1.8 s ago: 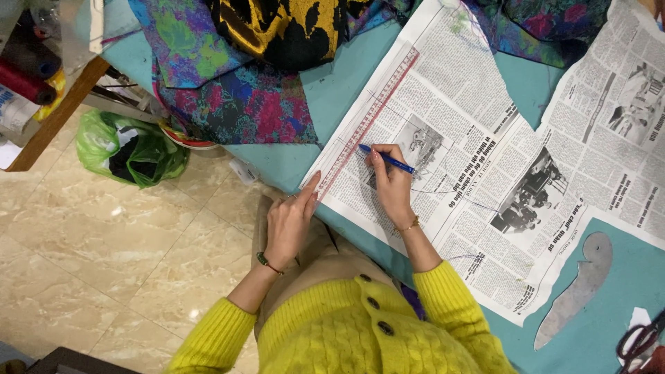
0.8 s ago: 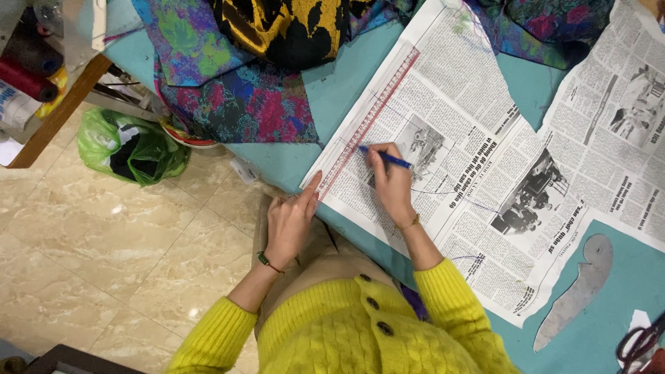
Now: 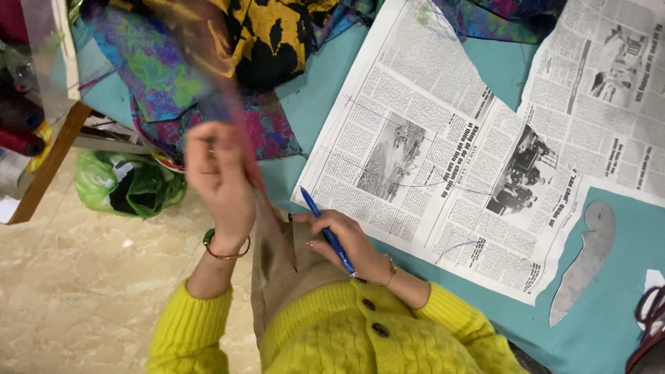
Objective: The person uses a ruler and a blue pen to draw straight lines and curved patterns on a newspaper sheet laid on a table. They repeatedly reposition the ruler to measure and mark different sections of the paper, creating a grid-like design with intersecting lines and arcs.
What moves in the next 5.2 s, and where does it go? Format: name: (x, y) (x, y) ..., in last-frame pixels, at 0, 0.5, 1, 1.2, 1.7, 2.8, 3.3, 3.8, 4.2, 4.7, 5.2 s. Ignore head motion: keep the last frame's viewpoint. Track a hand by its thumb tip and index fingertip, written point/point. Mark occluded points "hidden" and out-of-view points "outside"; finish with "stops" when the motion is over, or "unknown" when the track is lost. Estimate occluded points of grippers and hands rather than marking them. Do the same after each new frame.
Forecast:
clear ruler with red edge: (237, 119) (238, 146) (251, 158) (250, 156) (233, 149) (237, 138) (240, 133) (244, 132) stops
blue pen: (328, 233) (415, 196) (436, 186) (431, 186) (424, 185) (409, 183) (393, 178) (367, 171) (363, 168) (357, 156) (362, 148)
left hand: (219, 139)/(234, 131) (227, 145)/(233, 144) (233, 155)/(228, 152) (234, 156)/(230, 151) (235, 152)/(230, 147) (238, 141)/(235, 138) (237, 134)/(235, 132) (242, 132)/(238, 131) (241, 130)/(237, 130) stops
right hand: (302, 243)/(306, 231) (388, 197)/(402, 190) (426, 180)/(421, 182) (421, 181)/(418, 183) (412, 180)/(412, 183) (397, 180)/(397, 182) (386, 174)/(383, 177) (354, 166)/(356, 169) (351, 163)/(351, 169) (343, 150)/(343, 153) (350, 144)/(347, 145)

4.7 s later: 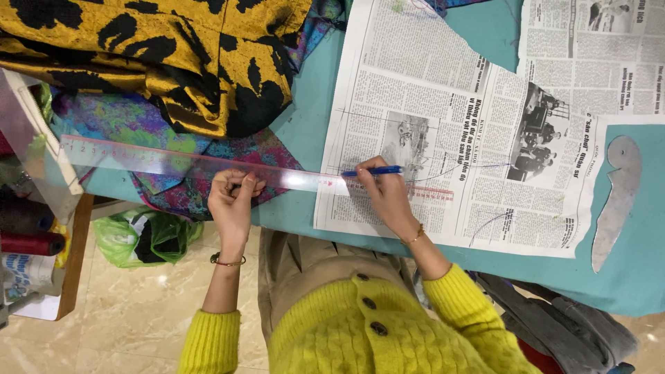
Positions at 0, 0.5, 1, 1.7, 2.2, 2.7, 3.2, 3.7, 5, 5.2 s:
clear ruler with red edge: (257, 176) (258, 176) (258, 175) (258, 175) (238, 183) (189, 215) (308, 105) (299, 126) (353, 146) (352, 147)
blue pen: (372, 171) (374, 162) (367, 172) (386, 174) (602, 195) (634, 197) (653, 228) (442, 253) (359, 218) (357, 218)
newspaper sheet with drawn pattern lines: (450, 134) (450, 134) (450, 134) (450, 134) (448, 130) (452, 133) (476, 148) (452, 150) stops
left hand: (247, 176)/(245, 176) (249, 174)/(246, 177) (250, 173)/(245, 174) (248, 173)/(244, 174) (217, 188)/(215, 181) (68, 186)/(83, 191) (293, 94)/(296, 94) (347, 148)/(371, 148) stops
right hand: (357, 170)/(356, 172) (361, 162)/(358, 162) (350, 175)/(355, 175) (371, 175)/(374, 173) (570, 191)/(601, 198) (614, 192)/(620, 197) (650, 231)/outside (465, 259)/(437, 230) (358, 202)/(361, 200) (356, 202)/(359, 200)

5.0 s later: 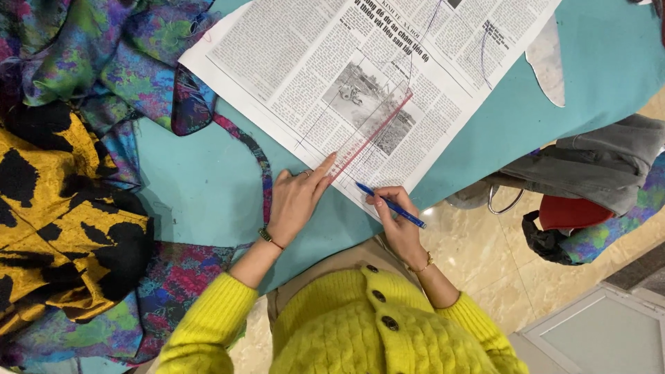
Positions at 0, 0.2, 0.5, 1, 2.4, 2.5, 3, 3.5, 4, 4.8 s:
blue pen: (391, 205) (390, 206) (386, 205) (382, 202) (380, 187) (380, 187) (377, 187) (370, 194) (376, 182) (369, 188)
right hand: (377, 197)/(376, 192) (375, 199)/(375, 194) (373, 199)/(376, 194) (371, 198)/(369, 192) (369, 182)/(368, 175) (369, 183)/(367, 177) (367, 183)/(365, 177) (357, 192)/(355, 188) (364, 178)/(363, 177) (356, 184)/(354, 185)

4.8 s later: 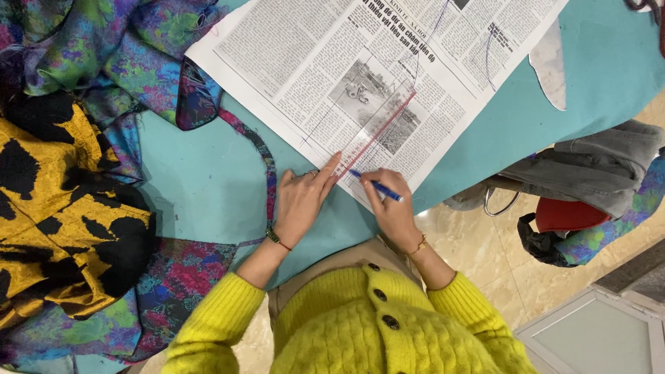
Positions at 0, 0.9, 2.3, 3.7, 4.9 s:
clear ruler with red edge: (329, 173) (329, 174) (304, 262) stops
blue pen: (375, 185) (380, 182) (416, 123) (368, 170) (424, 100)
left hand: (333, 178)/(340, 155) (333, 179)/(339, 155) (294, 266)/(283, 266) (298, 266)/(289, 271) (298, 266)/(289, 272)
right hand: (362, 181)/(360, 182) (367, 177)/(364, 177) (400, 139)/(395, 137) (361, 183)/(362, 182) (404, 108)/(404, 114)

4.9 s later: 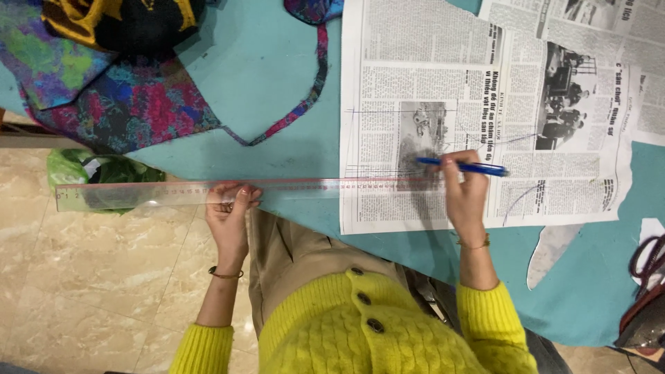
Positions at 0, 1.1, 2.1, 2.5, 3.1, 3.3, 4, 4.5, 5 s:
clear ruler with red edge: (260, 191) hidden (368, 140) (369, 140) (367, 131) (367, 137) stops
blue pen: (462, 166) (453, 226) (454, 208) (456, 208) (458, 206) (456, 205) (453, 202) (453, 198) (448, 194)
right hand: (443, 159)/(439, 162) (457, 219)/(447, 206) (453, 192)/(453, 195) (457, 191)/(455, 194) (458, 190)/(456, 192) (457, 189)/(454, 191) (454, 185)/(451, 186) (454, 182)/(451, 184) (446, 177)/(445, 179)

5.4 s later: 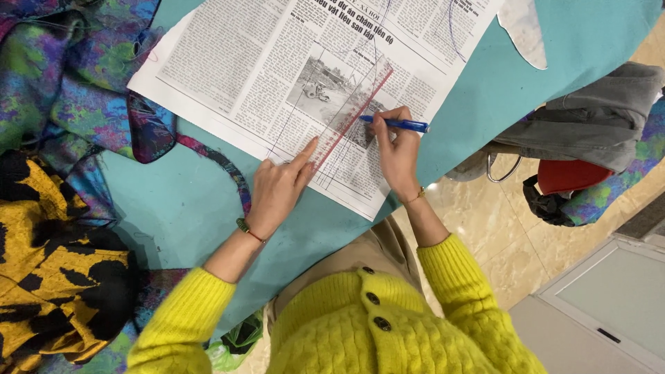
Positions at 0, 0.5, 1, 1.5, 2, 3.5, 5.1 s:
blue pen: (395, 123) (388, 127) (388, 129) (376, 142) (371, 147) (355, 170) (409, 191)
right hand: (378, 116)/(379, 116) (370, 123)/(371, 122) (369, 125)/(369, 126) (356, 140)/(359, 138) (347, 148)/(352, 147) (335, 171)/(338, 170) (411, 221)/(406, 209)

